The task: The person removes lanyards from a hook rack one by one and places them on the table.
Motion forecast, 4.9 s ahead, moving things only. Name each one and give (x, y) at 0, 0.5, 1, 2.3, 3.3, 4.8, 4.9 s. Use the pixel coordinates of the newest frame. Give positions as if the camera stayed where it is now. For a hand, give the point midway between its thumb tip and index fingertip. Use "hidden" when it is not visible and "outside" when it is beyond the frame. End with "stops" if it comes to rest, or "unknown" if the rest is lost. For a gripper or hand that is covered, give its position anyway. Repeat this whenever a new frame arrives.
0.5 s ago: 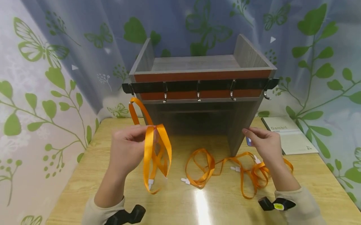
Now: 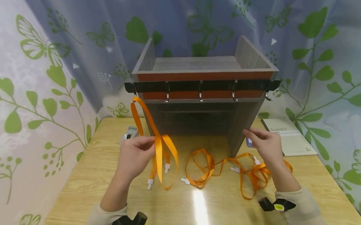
orange lanyard with white clip: (162, 156) (167, 156) (166, 163) (169, 172) stops
orange lanyard with white clip: (147, 126) (147, 126) (147, 126) (147, 126) (151, 131) (120, 144) (119, 145)
left hand: (161, 141) (163, 153) (161, 162) (153, 162) (158, 140) (121, 131) (120, 133)

